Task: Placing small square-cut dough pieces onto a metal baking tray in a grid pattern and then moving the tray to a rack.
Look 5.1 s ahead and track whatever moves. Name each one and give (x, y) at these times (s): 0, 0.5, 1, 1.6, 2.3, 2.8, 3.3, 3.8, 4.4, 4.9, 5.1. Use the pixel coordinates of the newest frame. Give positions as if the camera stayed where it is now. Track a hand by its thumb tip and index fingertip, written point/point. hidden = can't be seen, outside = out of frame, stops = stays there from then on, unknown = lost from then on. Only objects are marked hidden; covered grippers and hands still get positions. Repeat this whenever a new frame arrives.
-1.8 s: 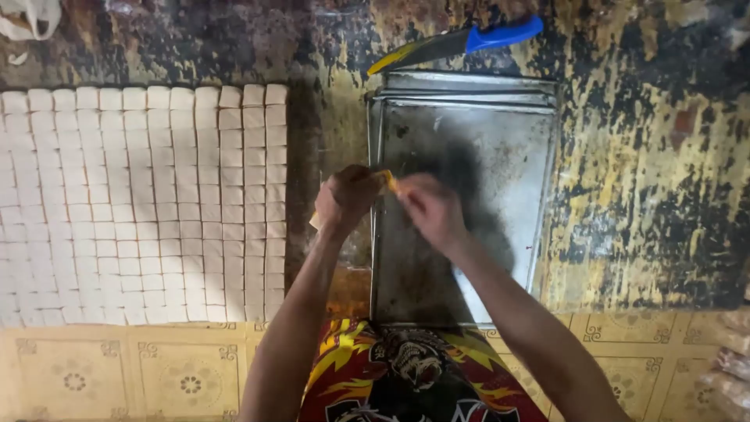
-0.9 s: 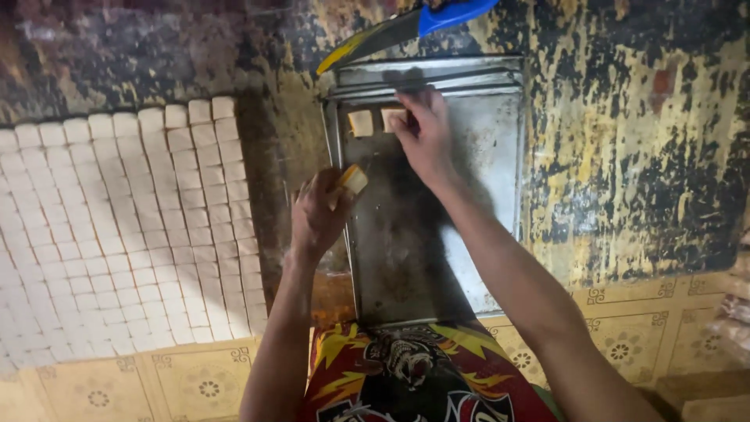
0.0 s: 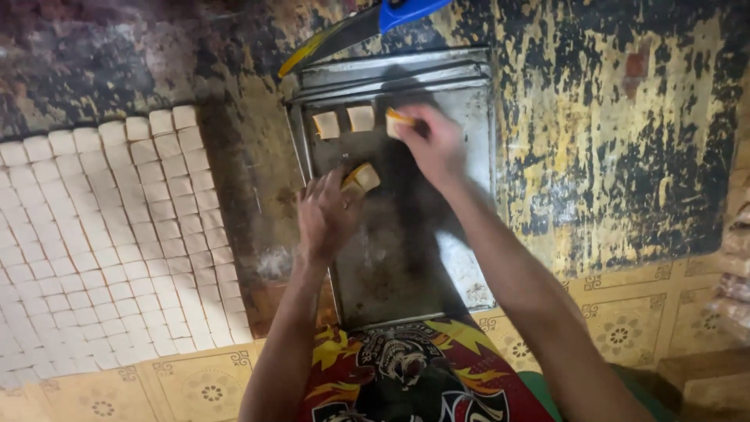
square dough piece: (366, 178) (400, 163) (435, 108) stops
square dough piece: hidden (385, 164) (425, 167) (475, 110) stops
square dough piece: hidden hidden (408, 172) (352, 167) (331, 157) stops
square dough piece: hidden hidden hidden hidden hidden hidden hidden (356, 207) (371, 151) stops
square dough piece: hidden hidden hidden hidden hidden hidden hidden (339, 206) (382, 187) (402, 147) (402, 147)
square dough piece: hidden hidden hidden hidden hidden hidden hidden (319, 206) (364, 187) (400, 174) (432, 144)
left hand: (360, 192)/(347, 173) (382, 153)/(381, 160) (424, 169)/(421, 142) (349, 168)/(334, 155) (147, 178)/(129, 144) (161, 203)/(164, 188) (181, 196)/(168, 179) (329, 214)/(324, 201) (367, 190)/(362, 177) (400, 185)/(385, 160) (400, 201)/(389, 171)
right hand: (397, 126)/(403, 114) (407, 176)/(406, 165) (426, 169)/(429, 148) (488, 111)/(493, 92) (167, 141)/(181, 109) (189, 212)/(194, 184) (226, 254)/(219, 235) (343, 221)/(344, 203) (375, 201)/(376, 182) (404, 184)/(408, 169) (438, 144)/(443, 138)

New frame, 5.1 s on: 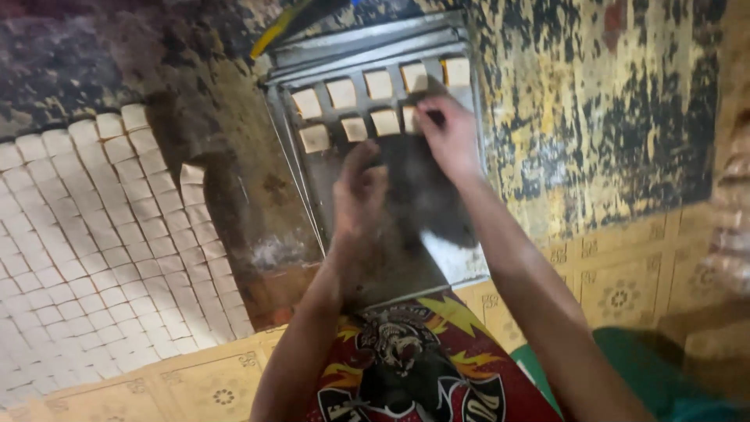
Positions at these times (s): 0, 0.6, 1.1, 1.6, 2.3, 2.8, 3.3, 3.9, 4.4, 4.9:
square dough piece: hidden hidden hidden hidden (403, 197) (443, 108) (450, 109) stops
square dough piece: hidden hidden hidden hidden (386, 201) (367, 198) (335, 222) (325, 176) stops
square dough piece: hidden hidden hidden hidden (366, 199) (348, 204) (315, 213) (357, 171) stops
left hand: (385, 175)/(371, 146) (151, 238)/(137, 209) (169, 273)/(167, 255) (181, 265)/(164, 243) (388, 204)/(375, 188) (356, 204)/(348, 193) (299, 212)/(300, 206) (336, 216)/(315, 185) (192, 297)/(169, 273) (189, 321)/(172, 301)
right hand: (417, 114)/(421, 107) (174, 191)/(185, 158) (183, 273)/(177, 243) (240, 289)/(235, 267) (396, 207)/(398, 188) (440, 109)/(446, 95) (330, 240)/(325, 235) (350, 179)/(354, 167) (217, 250)/(221, 223) (207, 325)/(190, 291)

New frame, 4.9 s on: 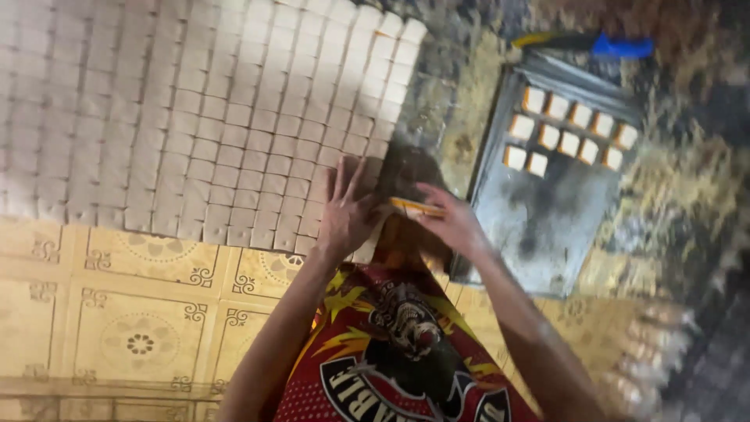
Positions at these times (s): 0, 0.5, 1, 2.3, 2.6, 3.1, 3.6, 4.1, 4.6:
square dough piece: hidden hidden (527, 215) (556, 172) stops
square dough piece: hidden hidden (511, 213) (577, 178) stops
square dough piece: hidden hidden (497, 206) (599, 191) (597, 183) stops
square dough piece: hidden hidden hidden hidden hidden (372, 208) (452, 231) (501, 211) (504, 184)
square dough piece: hidden hidden hidden hidden hidden hidden (433, 228) (458, 207) (507, 217)
square dough piece: hidden hidden hidden hidden hidden hidden (412, 223) (441, 199) (481, 199)
left hand: (386, 214)/(386, 190) (406, 216)/(407, 187) (531, 211)/(526, 199) (612, 212)/(602, 185) (508, 223)/(506, 207) (363, 250)/(355, 215) (438, 242)/(433, 205) (481, 215)/(468, 190) (529, 207)/(514, 201)
right hand: (411, 224)/(414, 188) (445, 242)/(441, 228) (555, 220)/(554, 207) (630, 192)/(638, 187) (596, 209)/(594, 207) (372, 221)/(375, 210) (452, 240)/(457, 223) (508, 221)/(526, 203) (528, 225)/(534, 215)

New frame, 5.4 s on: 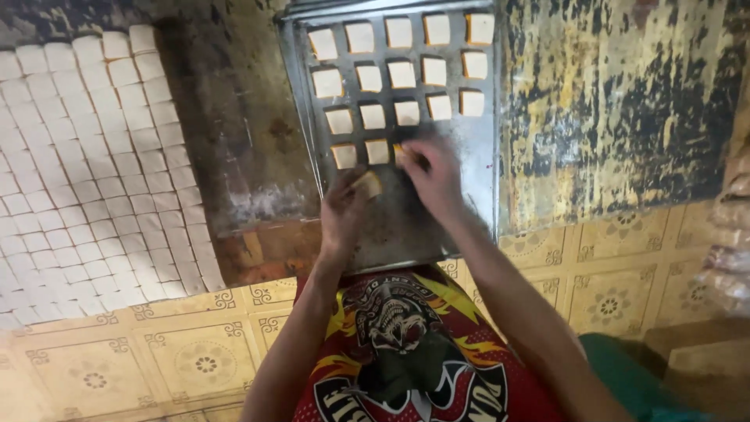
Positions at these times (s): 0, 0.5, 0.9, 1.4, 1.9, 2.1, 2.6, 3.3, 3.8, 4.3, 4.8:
square dough piece: (368, 184) (436, 144) stops
square dough piece: hidden hidden hidden (174, 63) (249, 125) (277, 148) (342, 202) (468, 138) stops
square dough piece: hidden hidden hidden hidden hidden hidden (323, 203) (380, 201) (360, 211) (346, 188) (346, 188)
square dough piece: hidden hidden hidden hidden hidden hidden (302, 202) (360, 204) (367, 199) (374, 194) (376, 184)
left hand: (365, 187)/(360, 169) (388, 191)/(381, 170) (195, 167)/(188, 151) (81, 85)/(68, 53) (123, 116)/(122, 101) (119, 117)/(119, 101) (295, 209)/(295, 186) (378, 204)/(369, 185) (309, 210)/(302, 198) (349, 225)/(339, 198) (151, 194)/(152, 172)
right hand: (398, 157)/(404, 147) (443, 140)/(452, 125) (283, 187)/(281, 174) (98, 94)/(110, 51) (152, 113)/(136, 96) (161, 165)/(158, 149) (324, 211)/(331, 190) (474, 140)/(482, 122) (346, 219)/(356, 206) (372, 198)/(374, 189) (226, 195)/(234, 181)

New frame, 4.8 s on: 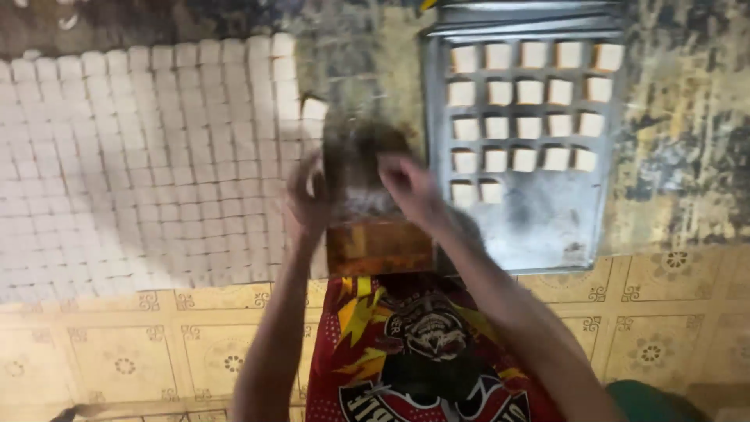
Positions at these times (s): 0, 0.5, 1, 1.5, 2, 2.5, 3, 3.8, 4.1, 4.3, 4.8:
square dough piece: hidden hidden hidden hidden (502, 226) (532, 192) (519, 191) stops
square dough piece: hidden hidden hidden hidden (485, 226) (513, 222) (556, 194) (546, 191) stops
square dough piece: hidden hidden hidden hidden (462, 223) (488, 224) (509, 217) (576, 187) stops
square dough piece: hidden hidden hidden hidden hidden hidden hidden hidden hidden (322, 199) (369, 221)
left hand: (314, 174)/(319, 154) (273, 139)/(271, 115) (307, 164)/(305, 152) (366, 206)/(365, 178) (505, 238)/(487, 214) (522, 227)/(515, 213) (534, 225)/(520, 209) (371, 217)/(363, 204) (286, 213)/(282, 189) (277, 215)/(272, 192) (290, 227)/(288, 215)
right hand: (376, 183)/(381, 171) (300, 158)/(308, 136) (312, 172)/(312, 155) (380, 236)/(382, 208) (511, 233)/(510, 218) (559, 207)/(560, 192) (566, 197)/(570, 188) (464, 235)/(462, 227) (310, 179)/(320, 153) (300, 220)/(306, 200) (314, 225)/(305, 226)

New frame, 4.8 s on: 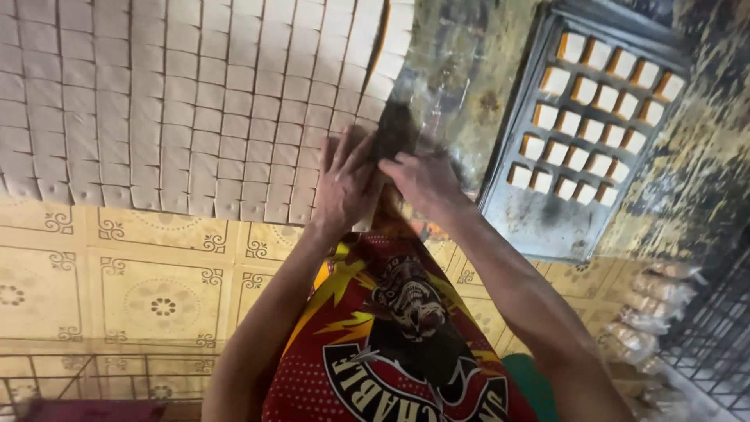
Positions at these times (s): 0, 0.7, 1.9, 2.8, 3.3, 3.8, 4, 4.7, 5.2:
square dough piece: (438, 185) (494, 231) (509, 203) stops
square dough piece: hidden (473, 225) (529, 204) stops
square dough piece: hidden (453, 219) (489, 221) (552, 211) stops
square dough piece: hidden (382, 174) (382, 174) (382, 174) (408, 237) (531, 243) (548, 256) (603, 230) (620, 229)
square dough piece: hidden hidden hidden hidden (393, 237) (527, 245) (550, 251) (584, 254) (612, 251)
left hand: (385, 175)/(382, 161) (488, 228)/(476, 213) (522, 236)/(520, 219) (390, 228)/(385, 200) (375, 239)/(377, 228) (530, 253)/(527, 235) (561, 254)/(548, 239) (588, 262)/(567, 242) (600, 250)/(588, 238)
right hand: (396, 177)/(383, 176) (511, 245)/(512, 224) (555, 214)/(560, 206) (422, 202)/(432, 182) (400, 251)/(407, 234) (530, 251)/(532, 234) (559, 270)/(560, 262) (603, 233)/(611, 232) (615, 255)/(621, 249)

